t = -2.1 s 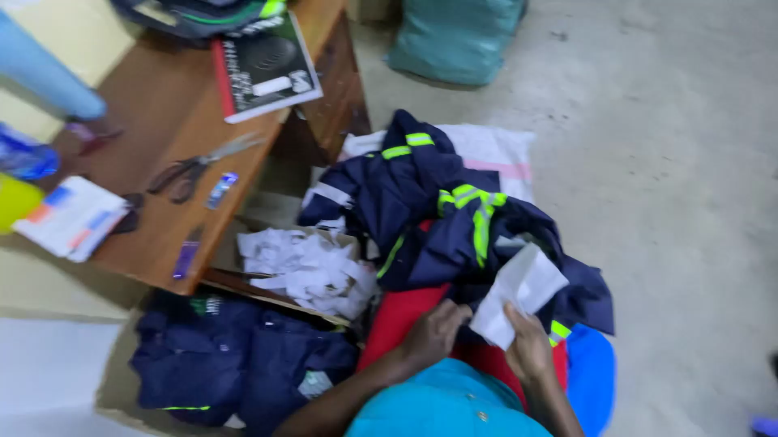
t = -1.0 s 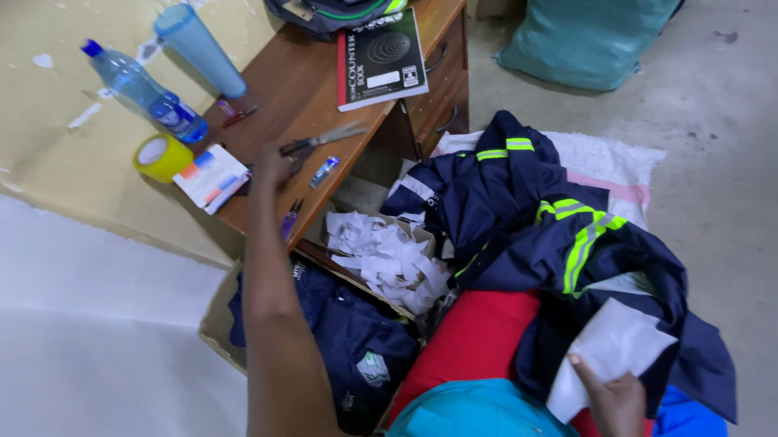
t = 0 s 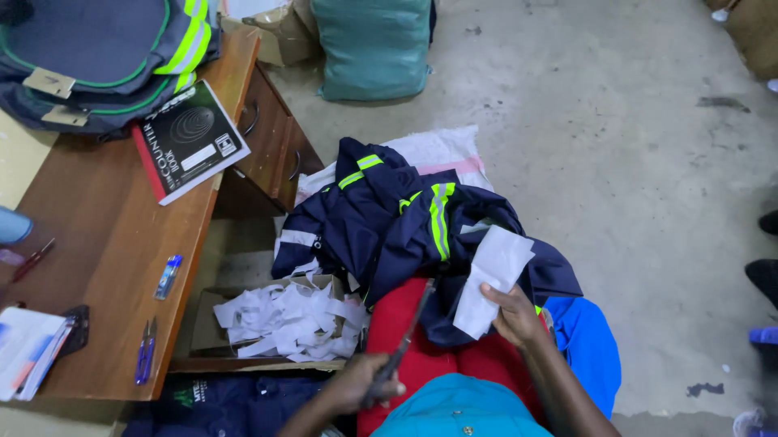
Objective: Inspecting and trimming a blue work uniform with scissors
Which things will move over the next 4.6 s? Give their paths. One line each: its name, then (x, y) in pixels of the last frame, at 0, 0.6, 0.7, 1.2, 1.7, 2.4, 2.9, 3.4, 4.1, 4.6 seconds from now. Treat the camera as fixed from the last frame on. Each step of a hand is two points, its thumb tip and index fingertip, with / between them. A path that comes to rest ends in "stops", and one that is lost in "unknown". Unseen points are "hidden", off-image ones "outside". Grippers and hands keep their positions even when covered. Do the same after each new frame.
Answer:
large black-handled scissors: (402, 346) (449, 358) (455, 353) (465, 346) (473, 331) (446, 311) (455, 326) (468, 318) (464, 294) (448, 309)
navy work jacket with reflective stripes: (462, 249) (468, 253) (467, 252) (468, 252) (472, 253) (476, 248) (482, 247) (482, 246) (485, 246) (488, 248)
small white backing piece: (492, 279) (519, 287) (517, 290) (517, 296) (510, 303) (509, 323) (540, 323) (531, 327) (526, 341) (531, 341)
left hand: (405, 389)/(394, 383) (434, 404)/(426, 401) (445, 399)/(438, 400) (449, 392)/(457, 395) (473, 373)/(470, 378) (399, 320)/(400, 320) (427, 364)/(420, 356) (436, 345)/(433, 339) (419, 289)/(421, 284) (402, 322)/(411, 316)
right hand: (482, 287)/(475, 272) (512, 293)/(499, 278) (507, 298)/(498, 281) (502, 314)/(494, 295) (487, 328)/(490, 318) (508, 299)/(505, 300) (539, 317)/(533, 319) (523, 329)/(522, 321) (554, 309)/(518, 306) (532, 327)/(529, 330)

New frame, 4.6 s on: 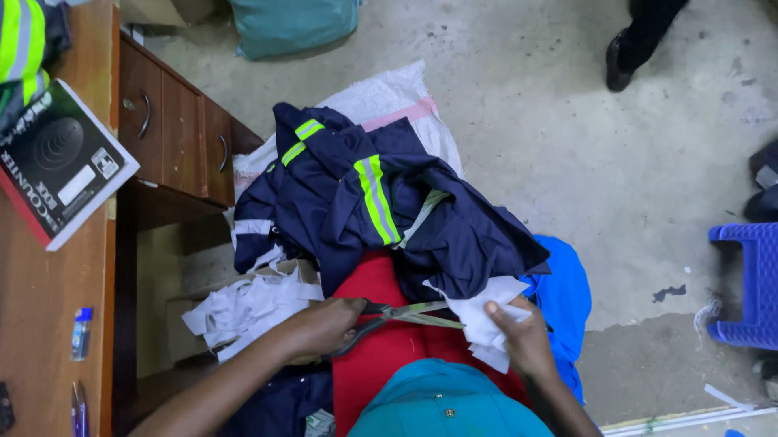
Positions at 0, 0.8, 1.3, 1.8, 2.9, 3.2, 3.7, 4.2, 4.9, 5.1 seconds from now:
large black-handled scissors: (391, 313) (411, 326) (395, 320) (372, 332) (380, 387) (383, 374) (401, 345) (380, 340) (262, 302) (238, 302)
navy work jacket with reflective stripes: (432, 225) (430, 225) (423, 223) (419, 227) (409, 238) (414, 236) (406, 237) (409, 238) (384, 245) (415, 233)
small white backing piece: (489, 318) (452, 337) (509, 330) (545, 298) (430, 319) (416, 330) (398, 347) (398, 359) (299, 310) hidden
left hand: (351, 328)/(361, 316) (375, 350)/(371, 338) (356, 340)/(356, 329) (370, 368)/(369, 362) (377, 415)/(355, 424) (378, 419)/(377, 423) (405, 384)/(395, 381) (386, 376)/(386, 385) (287, 320)/(283, 316) (252, 317)/(237, 325)
right hand: (488, 305)/(487, 305) (447, 337)/(460, 346) (525, 324)/(520, 315) (483, 333)/(473, 310) (426, 281)/(427, 290) (419, 291)/(421, 302) (397, 319)/(397, 327) (388, 343)/(387, 346) (359, 324)/(362, 284) (404, 324)/(398, 317)

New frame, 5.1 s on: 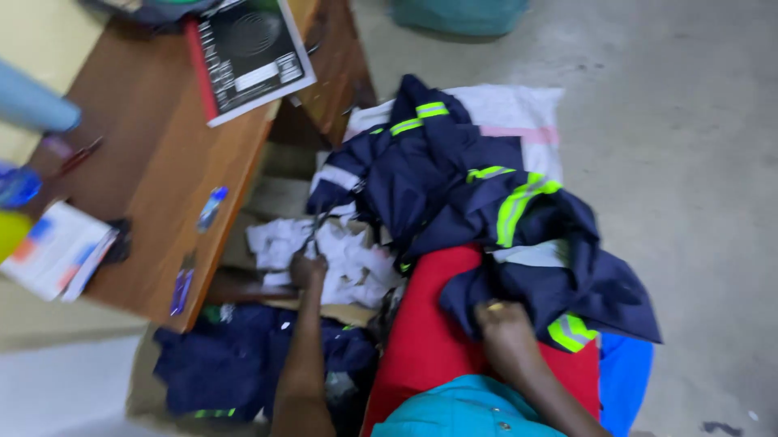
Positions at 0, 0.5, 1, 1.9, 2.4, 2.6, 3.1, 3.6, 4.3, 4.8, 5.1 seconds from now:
large black-handled scissors: (315, 233) (557, 220) (580, 233) (504, 283) (476, 275) (483, 276) (569, 260) (473, 199) (511, 216) (493, 220) (348, 198)
navy work jacket with reflective stripes: (535, 249) (553, 270) (567, 267) (549, 286) (555, 278) (556, 280) (571, 281) (556, 277) (559, 272) (557, 279) (555, 277)
left hand: (322, 252)/(304, 253) (538, 253)/(522, 240) (549, 245)/(548, 235) (523, 328)/(515, 314) (502, 323)/(492, 306) (496, 327)/(486, 313) (537, 253)/(543, 251) (501, 247)/(495, 240) (517, 267)/(509, 253) (468, 242)/(465, 232) (336, 232)/(330, 227)
right hand: (484, 327)/(480, 318) (542, 425)/(558, 420) (585, 424)/(596, 399) (549, 273)/(567, 224) (632, 252)/(632, 248) (584, 281)/(591, 255) (535, 342)/(560, 292) (585, 293)/(582, 292) (580, 285)/(597, 293) (604, 297)/(603, 297) (605, 294)/(607, 297)

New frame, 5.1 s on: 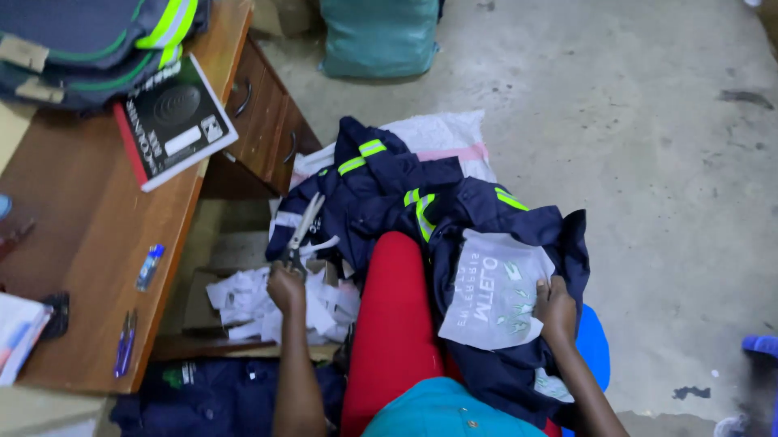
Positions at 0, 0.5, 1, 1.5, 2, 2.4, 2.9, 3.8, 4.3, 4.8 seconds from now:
large black-handled scissors: (298, 237) (464, 230) (442, 203) (378, 247) (375, 253) (355, 243) (412, 290) (451, 332) (455, 322) (462, 317)
navy work jacket with reflective stripes: (498, 273) (496, 272) (503, 266) (459, 235) (447, 240) (450, 236) (447, 237) (439, 236) stops
left hand: (291, 271)/(285, 267) (450, 246)/(452, 227) (453, 225)/(447, 212) (412, 318)/(421, 292) (401, 293)/(410, 276) (392, 270)/(379, 261) (418, 329)/(388, 327) (450, 376)/(445, 377) (457, 373)/(460, 374) (471, 360)/(475, 367)
right hand: (542, 280)/(546, 282) (513, 285)/(544, 261) (496, 326)/(489, 311) (572, 247)/(550, 243) (492, 315)/(476, 290) (455, 282)/(450, 278) (499, 284)/(492, 320) (506, 286)/(491, 274) (502, 283)/(495, 257) (492, 307)/(489, 281)

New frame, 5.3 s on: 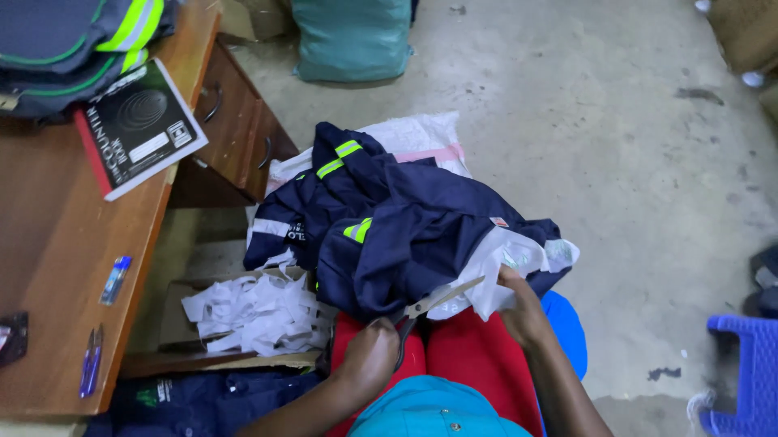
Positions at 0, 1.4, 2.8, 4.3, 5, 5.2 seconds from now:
large black-handled scissors: (417, 310) (427, 326) (501, 288) (432, 328) (444, 329) (443, 329)
navy work jacket with reflective stripes: (425, 243) (440, 252) (443, 273) (459, 268) (455, 262) (452, 259)
left hand: (389, 332)/(381, 337) (385, 342)/(382, 343) (477, 321)/(473, 302) (389, 340)/(375, 340) (407, 344)/(393, 337) (405, 340)/(393, 334)
right hand: (502, 271)/(476, 272) (513, 292)/(514, 311) (512, 305)/(490, 331) (483, 330)/(475, 329) (468, 338)/(460, 347) (463, 344)/(488, 364)

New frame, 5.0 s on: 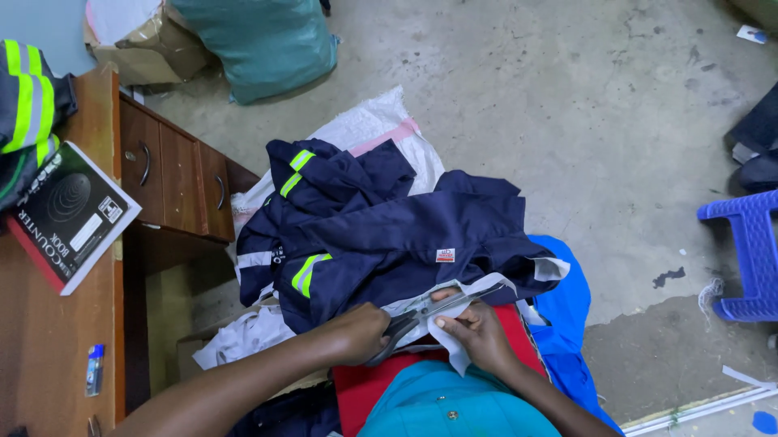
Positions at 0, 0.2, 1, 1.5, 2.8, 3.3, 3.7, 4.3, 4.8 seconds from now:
large black-handled scissors: (422, 314) (421, 314) (393, 272) (418, 231) (414, 226) (441, 311) (442, 280) (448, 231) (444, 225)
navy work jacket with reflective stripes: (407, 249) (408, 245) (408, 250) (420, 259) (412, 258) (405, 249) (401, 254) (398, 245) (396, 252)
left hand: (388, 340)/(375, 337) (387, 337)/(375, 335) (343, 275)/(347, 268) (379, 212)/(386, 202) (370, 232)/(368, 222) (418, 339)/(409, 339) (436, 319)/(422, 303) (459, 251)/(458, 240) (455, 260)/(449, 242)
right hand: (438, 320)/(436, 329) (440, 325)/(470, 336) (488, 267)/(491, 276) (494, 275)/(491, 273) (529, 268)/(523, 282) (523, 266)/(529, 291) (501, 309)/(501, 272) (515, 245)/(512, 244) (461, 257)/(472, 257)

